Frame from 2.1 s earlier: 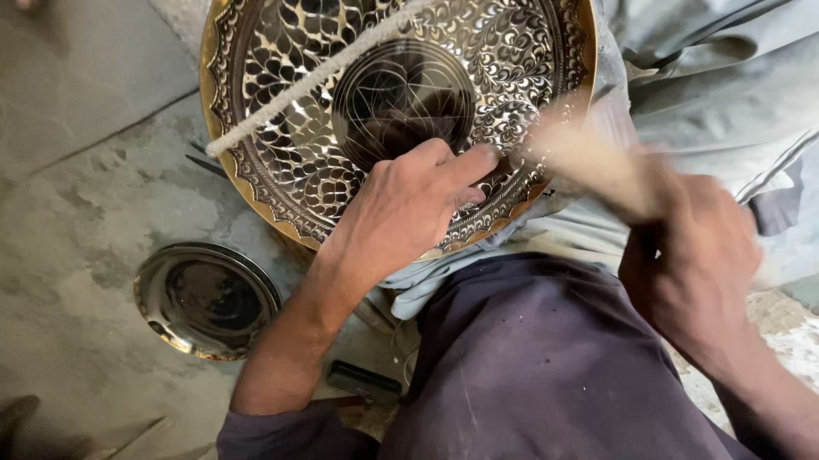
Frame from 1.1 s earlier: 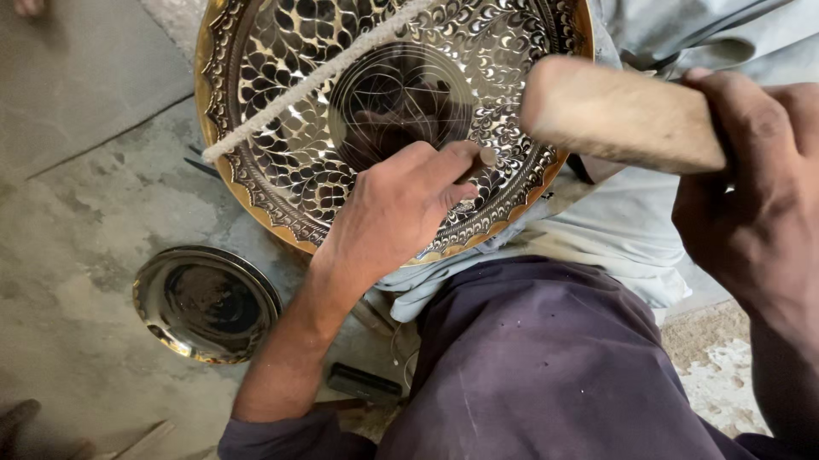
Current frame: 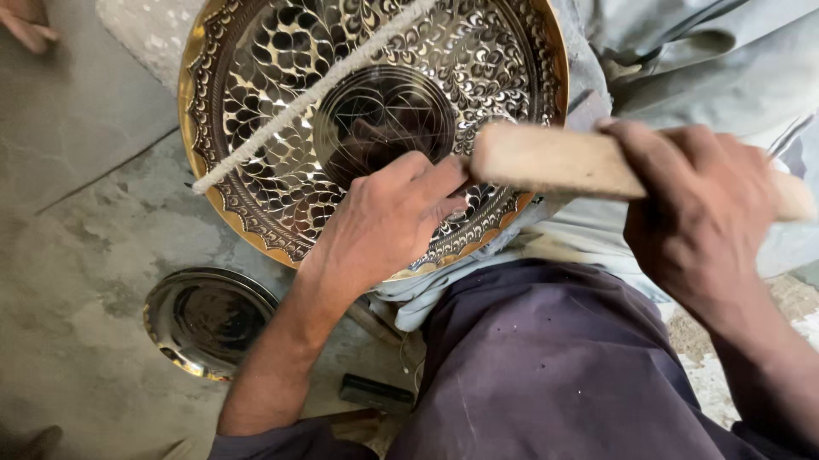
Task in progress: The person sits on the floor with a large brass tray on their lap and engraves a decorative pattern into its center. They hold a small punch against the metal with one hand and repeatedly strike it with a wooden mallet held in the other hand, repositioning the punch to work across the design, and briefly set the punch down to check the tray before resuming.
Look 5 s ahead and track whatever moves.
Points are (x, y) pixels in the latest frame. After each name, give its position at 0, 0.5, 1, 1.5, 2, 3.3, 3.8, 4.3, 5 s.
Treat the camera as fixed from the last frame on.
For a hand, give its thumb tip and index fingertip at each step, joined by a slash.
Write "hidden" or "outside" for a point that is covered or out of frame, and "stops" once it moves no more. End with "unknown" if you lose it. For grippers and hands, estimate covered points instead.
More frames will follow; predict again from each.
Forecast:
wooden mallet stick: (621, 167) (662, 152) (660, 160) (664, 176) (727, 126) (712, 150) (629, 161) (656, 166) (657, 158)
small engraving punch: (466, 174) (477, 181) (481, 180) (485, 177) (454, 167) (488, 174) (490, 175) (493, 174) (483, 159)
left hand: (461, 204)/(465, 170) (463, 206)/(469, 169) (463, 204)/(472, 169) (466, 203)/(475, 165) (460, 194)/(453, 152) (466, 200)/(480, 163) (467, 200)/(480, 166) (468, 201)/(479, 166) (470, 190)/(475, 150)
right hand: (632, 179)/(648, 146) (628, 197)/(639, 155) (624, 210)/(650, 149) (637, 223)/(651, 179) (658, 162)/(670, 109) (622, 195)/(643, 131) (623, 190)/(657, 126) (626, 206)/(654, 148) (637, 187)/(663, 129)

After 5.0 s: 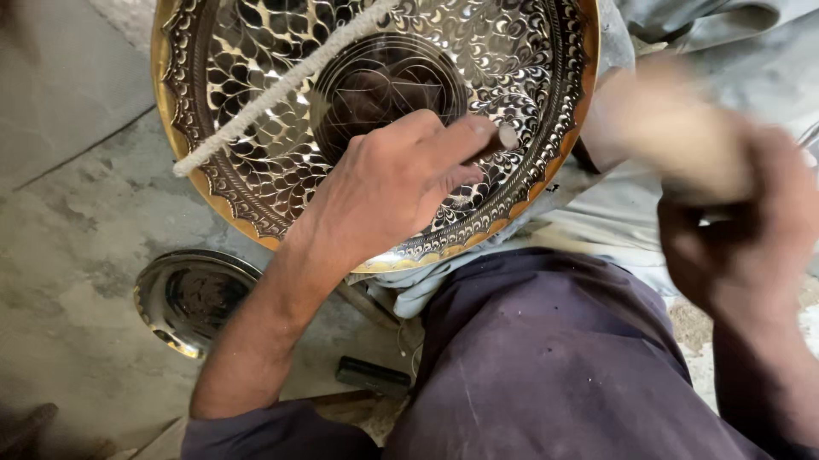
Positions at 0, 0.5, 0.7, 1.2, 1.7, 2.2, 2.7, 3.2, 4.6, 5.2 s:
wooden mallet stick: (691, 147) (684, 128) (741, 156) (643, 168) (657, 154) (730, 165) (623, 180) (739, 96) (593, 22) outside
small engraving punch: (496, 143) (509, 150) (518, 148) (519, 151) (524, 153) (531, 156) (534, 152) (371, 279) hidden hidden
left hand: (481, 177)/(488, 133) (488, 178)/(502, 132) (491, 180)/(500, 137) (490, 182)/(502, 141) (494, 187)/(509, 145) (497, 179)/(513, 146) (493, 174)/(517, 144) (427, 240)/(403, 225) (438, 365)/(458, 368) (453, 336)/(457, 335)
right hand: (665, 179)/(702, 115) (712, 166)/(720, 104) (670, 184)/(718, 115) (654, 185)/(694, 150) (650, 188)/(713, 123) (656, 210)/(692, 178) (664, 204)/(680, 167) (725, 176)/(783, 128) (486, 109)/(529, 11) (518, 62)/(565, 3)

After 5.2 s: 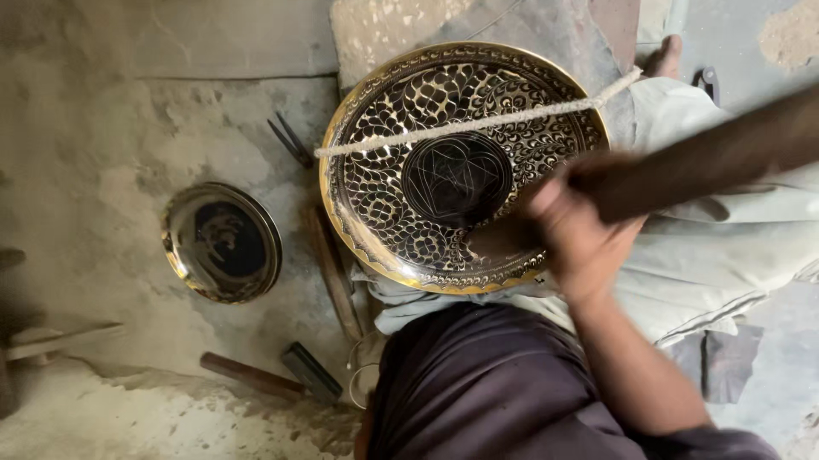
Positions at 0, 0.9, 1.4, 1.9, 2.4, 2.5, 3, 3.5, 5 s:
wooden mallet stick: (653, 181) (736, 301) (518, 371) (437, 346) (437, 346) (437, 346) (437, 346) (437, 346) (523, 304)
small engraving punch: hidden (301, 284) (257, 278) (232, 264) (226, 258) (229, 258) (237, 263) (251, 267) (304, 253)
left hand: (397, 369)/(400, 371) (300, 280)/(302, 272) (260, 278)/(268, 270) (232, 263)/(242, 256) (227, 258)/(237, 250) (229, 257)/(239, 249) (237, 262)/(248, 253) (251, 266)/(260, 258) (323, 259)/(307, 242)
right hand: (528, 201)/(566, 185) (710, 310)/(726, 302) (617, 42)/(620, 41) (533, 20)/outside (519, 9)/outside (519, 5)/outside (528, 2)/outside (538, 11)/outside (521, 300)/(545, 281)

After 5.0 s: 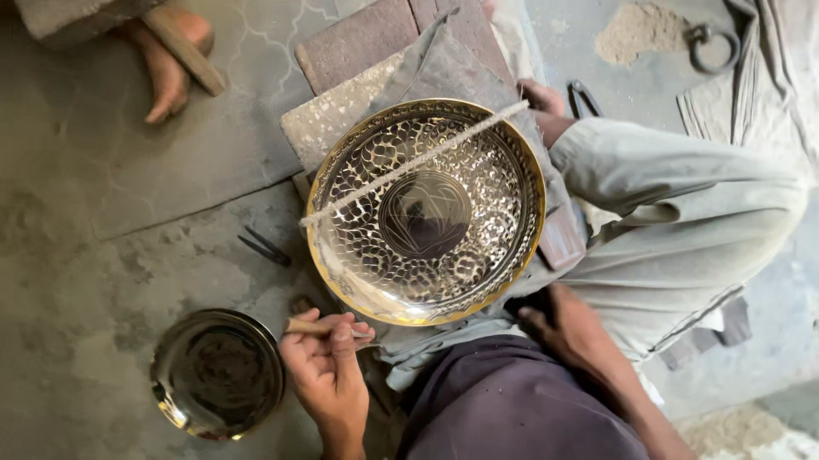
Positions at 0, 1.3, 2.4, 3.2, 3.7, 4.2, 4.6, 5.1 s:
wooden mallet stick: (531, 307) (474, 178) (460, 187) (488, 172) (545, 175) (658, 168) (645, 199) (652, 201)
small engraving punch: (325, 331) hidden hidden hidden hidden (474, 222) (500, 229) (502, 223)
left hand: (344, 329)/(324, 320) (445, 250)/(432, 250) (455, 273)/(446, 275) (452, 263)/(436, 258) (446, 261)/(425, 259) (483, 236)/(477, 205) (489, 242)/(499, 211) (489, 239)/(502, 209)
right hand: (527, 306)/(540, 283) (532, 182)/(467, 134) (499, 179)/(450, 149) (527, 182)/(480, 158) (548, 189)/(511, 151) (631, 251)/(679, 202) (656, 256)/(660, 188) (645, 261)/(644, 209)

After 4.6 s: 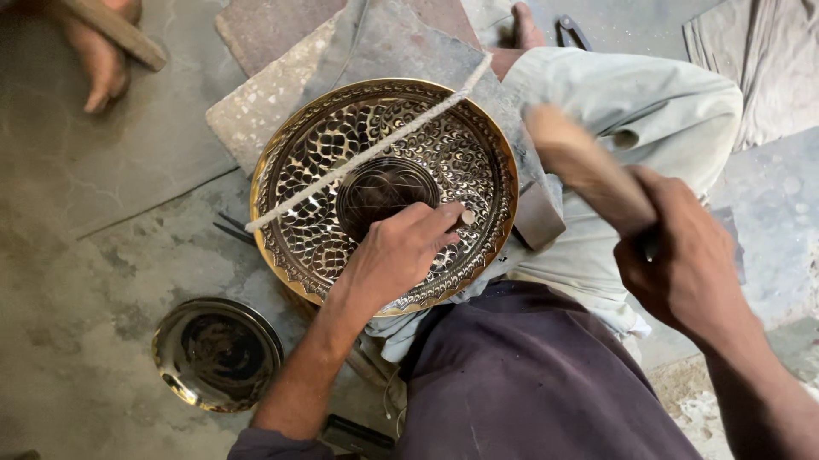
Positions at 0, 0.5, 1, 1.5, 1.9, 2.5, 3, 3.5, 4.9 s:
wooden mallet stick: (612, 192) (621, 192) (602, 235) (628, 220) (614, 232) (605, 253) (584, 263) (609, 227) (562, 192)
small engraving punch: (461, 222) (463, 215) (464, 216) (466, 218) (464, 216) (467, 217) (472, 217) (457, 212) (421, 227)
left hand: (450, 236)/(458, 204) (451, 232)/(462, 201) (453, 234)/(464, 204) (450, 234)/(464, 203) (444, 233)/(465, 202) (444, 233)/(467, 204) (451, 232)/(473, 209) (449, 229)/(458, 203) (432, 235)/(425, 217)
right hand: (630, 241)/(636, 169) (619, 246)/(618, 192) (613, 264)/(619, 206) (620, 276)/(625, 220) (603, 284)/(619, 220) (615, 300)/(622, 232) (604, 293)/(610, 232) (613, 262)/(628, 214) (575, 206)/(537, 156)

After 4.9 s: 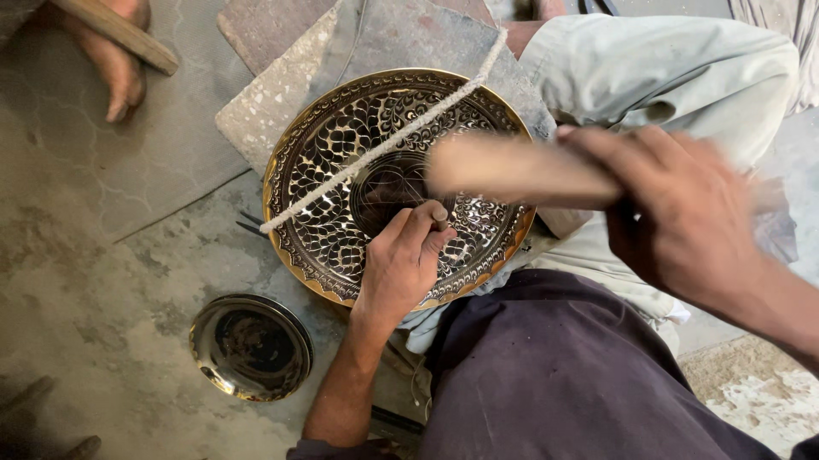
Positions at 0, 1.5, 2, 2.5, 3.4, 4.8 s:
wooden mallet stick: (589, 179) (597, 201) (594, 213) (621, 202) (562, 182) (567, 207)
small engraving punch: (439, 220) (445, 219) (451, 218) (474, 210) (419, 234) (428, 235)
left hand: (451, 228)/(443, 210) (449, 231)/(450, 204) (450, 228)/(455, 202) (460, 224)/(466, 195) (442, 237)/(425, 224) (444, 240)/(431, 225)
right hand: (603, 193)/(561, 141) (601, 216)/(587, 160) (629, 237)/(596, 179) (635, 211)/(625, 182) (574, 194)/(534, 146) (596, 222)/(556, 155)

